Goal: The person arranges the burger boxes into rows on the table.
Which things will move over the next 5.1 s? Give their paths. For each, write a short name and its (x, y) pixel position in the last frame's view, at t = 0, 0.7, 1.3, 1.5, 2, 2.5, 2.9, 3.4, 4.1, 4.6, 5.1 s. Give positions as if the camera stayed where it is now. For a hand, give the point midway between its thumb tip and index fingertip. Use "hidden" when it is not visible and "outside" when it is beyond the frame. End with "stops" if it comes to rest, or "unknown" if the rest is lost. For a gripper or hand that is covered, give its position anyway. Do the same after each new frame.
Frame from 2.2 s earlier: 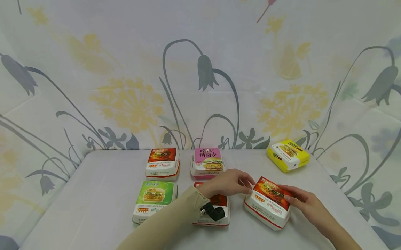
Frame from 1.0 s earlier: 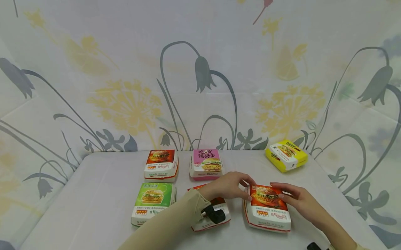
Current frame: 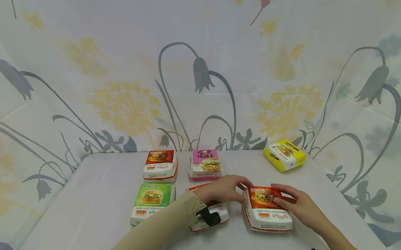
yellow and white burger box: (284, 156) (284, 156) (284, 156) (284, 156) (284, 156) (284, 156) (284, 156) (284, 156) (284, 155) (279, 157) (272, 159)
left hand: (252, 194) (248, 196) (246, 192) (240, 186) (235, 185) (237, 188) (241, 189) (252, 194) unknown
right hand: (272, 191) (269, 188) (270, 188) (271, 187) (277, 184) (282, 179) (298, 165) (308, 150) (302, 150) (295, 152) (285, 155)

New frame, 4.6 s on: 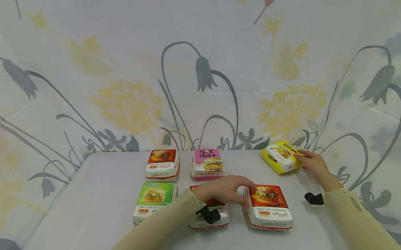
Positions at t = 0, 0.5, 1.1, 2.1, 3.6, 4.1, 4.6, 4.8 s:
yellow and white burger box: (282, 157) (274, 159) (263, 160) (258, 162) (254, 163) stops
left hand: (255, 196) (254, 196) (252, 181) (243, 153) (245, 159) stops
right hand: (298, 152) (288, 155) (276, 156) (270, 158) (264, 162) (265, 162) (269, 160) (271, 160)

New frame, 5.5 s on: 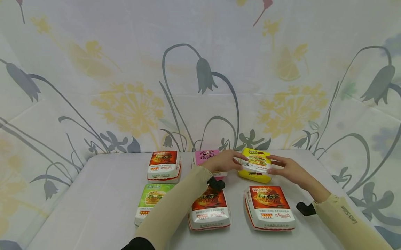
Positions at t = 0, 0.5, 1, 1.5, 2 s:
left hand: (247, 165) (248, 164) (248, 165) (247, 164) (245, 156)

